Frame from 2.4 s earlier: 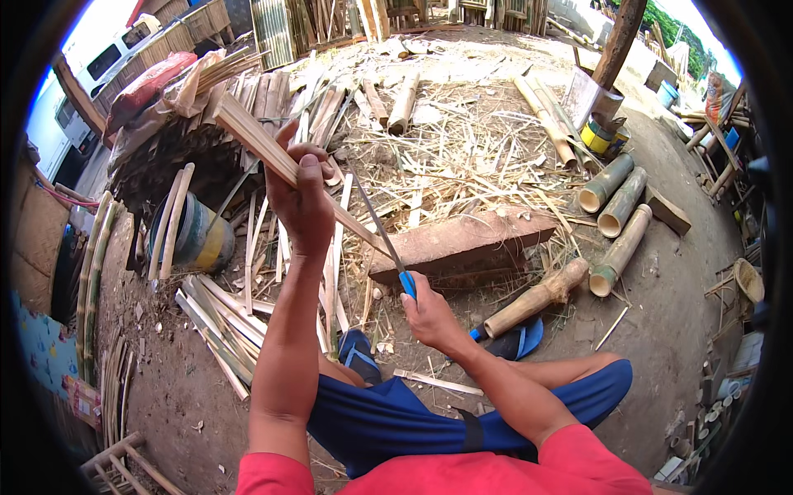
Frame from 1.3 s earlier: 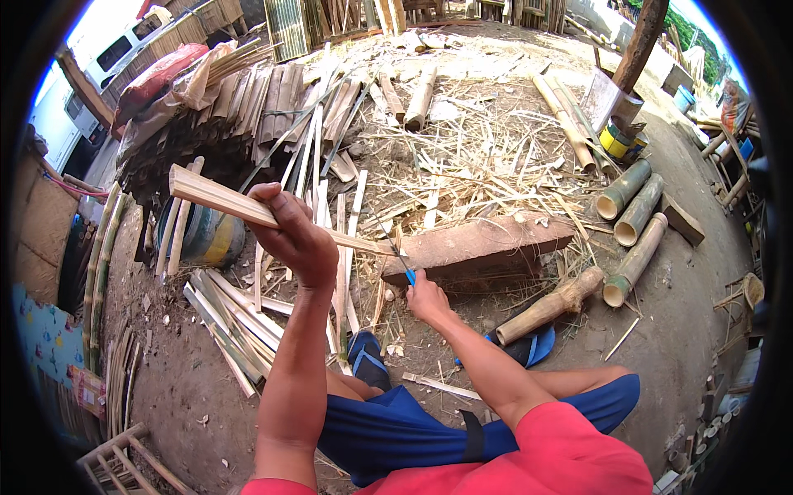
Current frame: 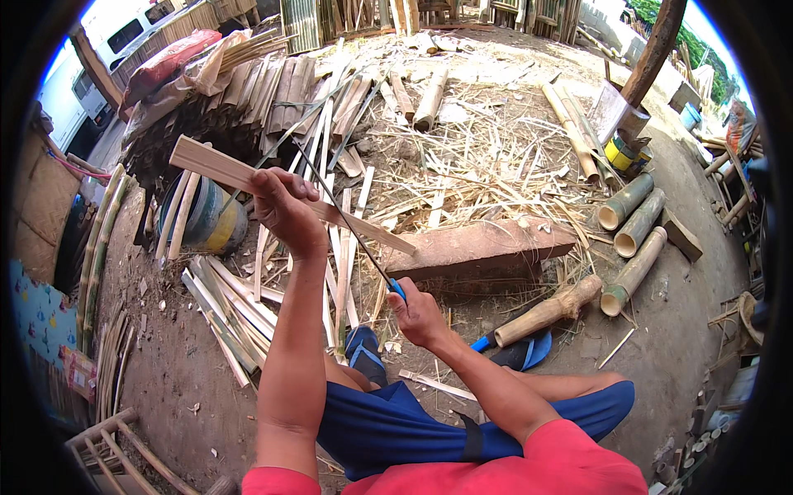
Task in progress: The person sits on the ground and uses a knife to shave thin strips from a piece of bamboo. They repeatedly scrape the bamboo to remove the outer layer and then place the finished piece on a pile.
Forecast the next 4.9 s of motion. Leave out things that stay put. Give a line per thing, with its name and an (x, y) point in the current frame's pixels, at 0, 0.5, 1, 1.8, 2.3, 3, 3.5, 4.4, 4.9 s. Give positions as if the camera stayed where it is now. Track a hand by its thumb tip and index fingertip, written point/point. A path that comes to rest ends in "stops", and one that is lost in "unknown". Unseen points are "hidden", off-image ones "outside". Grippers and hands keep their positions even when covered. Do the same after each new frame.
long knife with blue handle: (356, 235) (377, 222) (402, 250) (400, 238) (403, 241) (429, 279) (396, 266) (375, 288) (392, 258)
flat bamboo slat: (304, 202) (321, 188) (319, 190) (331, 172) (322, 177) (313, 182) (280, 168) (257, 246) (257, 246)
flat bamboo slat: hidden hidden hidden hidden hidden hidden hidden (306, 267) (280, 202)
left hand: (254, 174)/(287, 186) (272, 170)/(324, 184) (264, 174)/(314, 183) (308, 160)/(330, 154) (311, 152)/(325, 159) (317, 175)/(327, 181) (310, 270)/(303, 265) (329, 313)/(322, 307) (318, 302)/(308, 303)
right hand: (398, 296)/(405, 299) (416, 289)/(421, 295) (420, 294)/(425, 302) (427, 282)/(431, 295) (424, 280)/(429, 295) (438, 299)/(446, 314) (420, 296)/(424, 313) (399, 316)/(405, 330) (418, 298)/(420, 314)

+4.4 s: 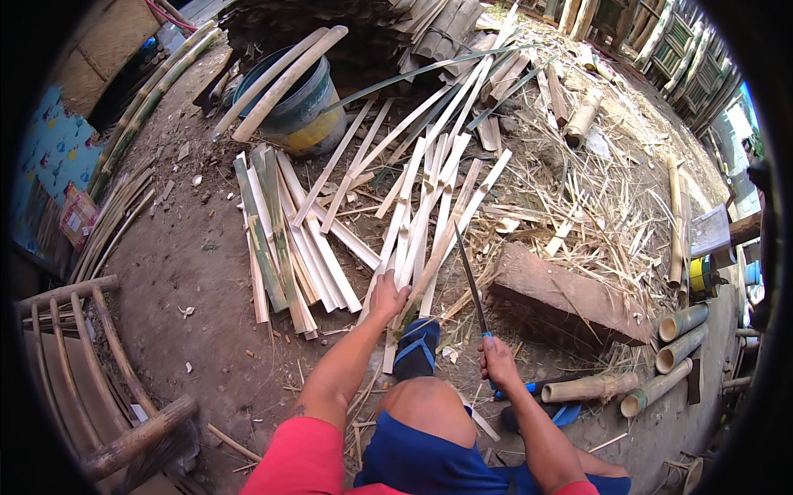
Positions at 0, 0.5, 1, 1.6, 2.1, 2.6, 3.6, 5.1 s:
long knife with blue handle: (473, 291) (526, 281) (589, 323) (612, 335) (652, 356) (662, 326) (548, 323) (570, 250)
flat bamboo slat: (399, 223) (430, 144) (679, 297) (714, 360) hidden hidden (669, 290) (680, 332)
left hand: (401, 286)/(394, 274) (416, 285)/(401, 278) (723, 244)/(736, 151) unknown
right hand: (486, 336)/(480, 350) (529, 338)/(516, 351) (564, 381)/(573, 368) (580, 404)/(585, 388) (628, 410)/(640, 388) (640, 381)/(648, 367) (536, 356)/(542, 353) (556, 362)/(549, 360)

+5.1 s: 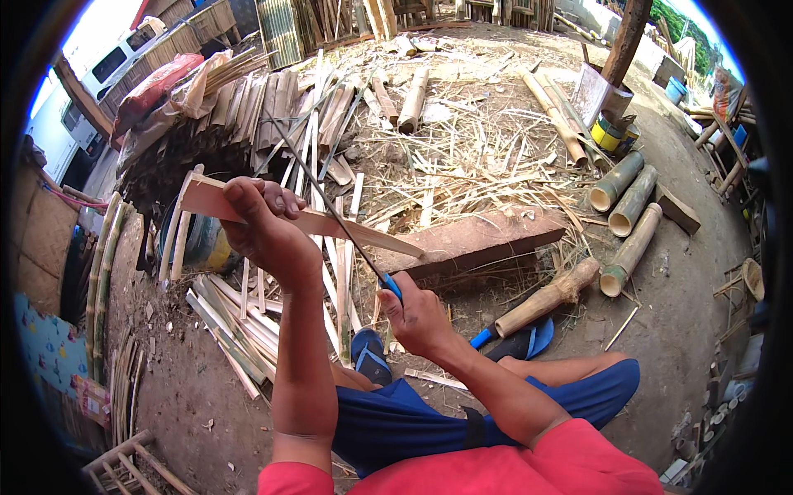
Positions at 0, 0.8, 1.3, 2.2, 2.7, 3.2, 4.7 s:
long knife with blue handle: (341, 223) (379, 250) (360, 214) (377, 238) (438, 281) (489, 253) (353, 218)
flat bamboo slat: (312, 223) (303, 226) (317, 205) (321, 194) (318, 189) (388, 185) (311, 198)
left hand: (225, 183)/(260, 197) (179, 220)/(231, 182) (267, 171)/(271, 156) (262, 173)/(300, 171) (295, 180)/(320, 181) (325, 160)/(318, 150) (312, 170)/(307, 163)
right hand: (391, 297)/(401, 299) (415, 309)/(425, 308) (402, 294)/(408, 300) (408, 293)/(416, 299) (455, 313)/(463, 320) (494, 279)/(489, 300) (409, 285)/(415, 267)

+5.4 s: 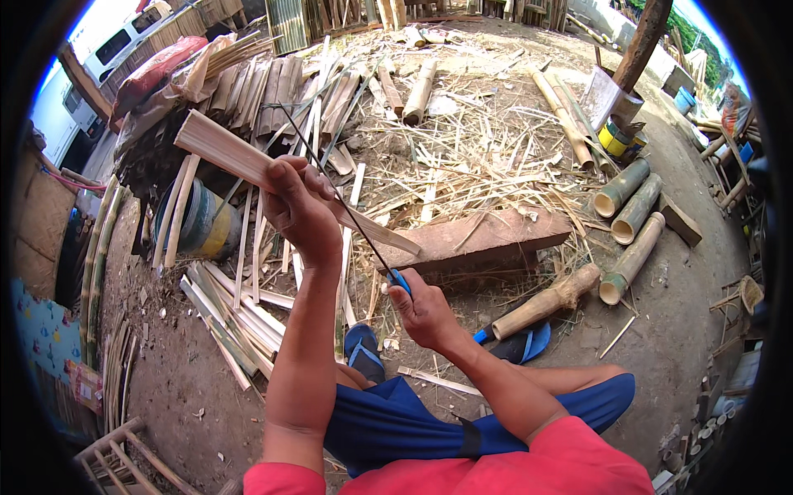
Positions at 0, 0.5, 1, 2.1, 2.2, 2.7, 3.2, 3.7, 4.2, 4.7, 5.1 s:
long knife with blue handle: (351, 217) (371, 217) (437, 272) (428, 264) (420, 253) (428, 264) (393, 265) (351, 284) (367, 293) (372, 269) (425, 256)
flat bamboo slat: (310, 192) (318, 187) (320, 197) (327, 174) (322, 173) (319, 166) (299, 177) (246, 254) (252, 248) stops
flat bamboo slat: hidden hidden hidden hidden hidden hidden hidden (294, 287) (302, 270) (202, 202) (266, 221)
left hand: (271, 164)/(307, 167) (284, 165)/(319, 176) (285, 169)/(318, 183) (311, 155)/(329, 159) (312, 151)/(322, 154) (353, 179)/(354, 179) (305, 289)/(294, 282) (247, 306)/(229, 300) (324, 332)/(313, 327) (277, 277)/(253, 260) (218, 174)/(230, 162)
right hand: (402, 291)/(410, 291) (418, 290)/(425, 300) (447, 298)/(457, 312) (440, 285)/(448, 305) (435, 282)/(439, 305) (438, 293)/(440, 313) (416, 298)/(420, 317) (377, 309)/(385, 325) (395, 320)/(403, 335) (404, 308)/(409, 324) (439, 314)/(452, 302)

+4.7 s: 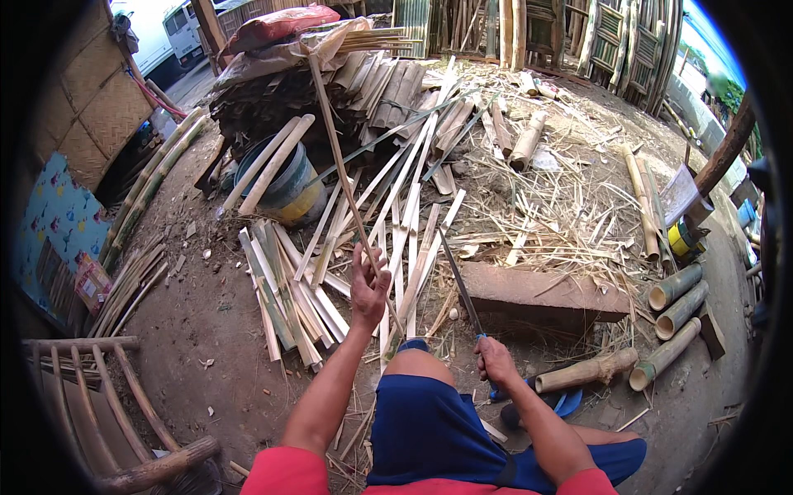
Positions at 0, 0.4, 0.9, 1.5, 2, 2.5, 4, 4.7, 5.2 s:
long knife with blue handle: (463, 292) (522, 296) (608, 213) (553, 274) (525, 255) (483, 248) (509, 282) (506, 292) (499, 245)
flat bamboo slat: (341, 167) (475, 219) (577, 250) (591, 240) (562, 219) (510, 210) (528, 234) (513, 232) (531, 221)
left hand: (385, 268)/(360, 243) (450, 154)/(454, 147) (564, 138)/(577, 143) (623, 148)/(629, 98) (597, 140)/(569, 116) (497, 142)/(484, 137) (451, 174)/(486, 189) (440, 162)/(462, 178) (507, 172)/(507, 166)
right hand: (482, 337)/(477, 353) (516, 351)/(527, 344) (589, 360)/(606, 328) (557, 320)/(566, 313) (533, 306)/(542, 296) (500, 311)/(511, 301) (517, 330)/(513, 340) (502, 325)/(502, 334) (512, 324)/(509, 331)

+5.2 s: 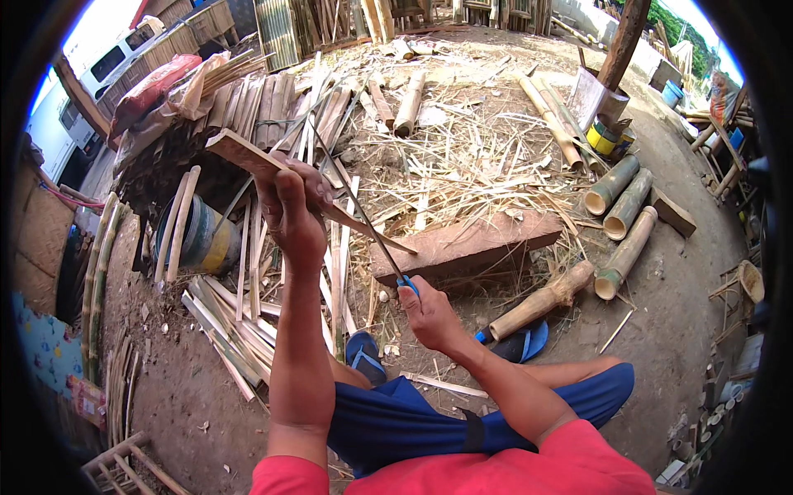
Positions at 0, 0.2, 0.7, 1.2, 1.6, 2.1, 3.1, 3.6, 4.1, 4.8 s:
long knife with blue handle: (368, 223) (435, 275) (344, 220) (430, 268) (500, 234) (432, 269) (400, 255) (394, 256) (369, 248) (410, 264)
flat bamboo slat: (320, 204) (310, 206) (306, 209) (319, 174) (383, 134) (327, 183) (309, 209) (309, 206) (303, 210) (292, 202)
left hand: (277, 173)/(290, 163) (264, 173)/(279, 164) (257, 168)/(265, 169) (344, 188)/(340, 181) (329, 177)/(328, 169) (344, 181)/(329, 166) (307, 185)/(300, 178) (311, 191)/(301, 182) (306, 192)/(295, 185) (287, 182)/(260, 167)
right hand: (409, 293)/(416, 299) (446, 296)/(455, 311) (389, 283)/(398, 291) (447, 299)/(452, 312) (506, 269)/(501, 289) (443, 306)/(451, 297) (411, 296)/(419, 287) (407, 285)/(417, 277) (390, 288)/(399, 274) (424, 291)/(430, 285)

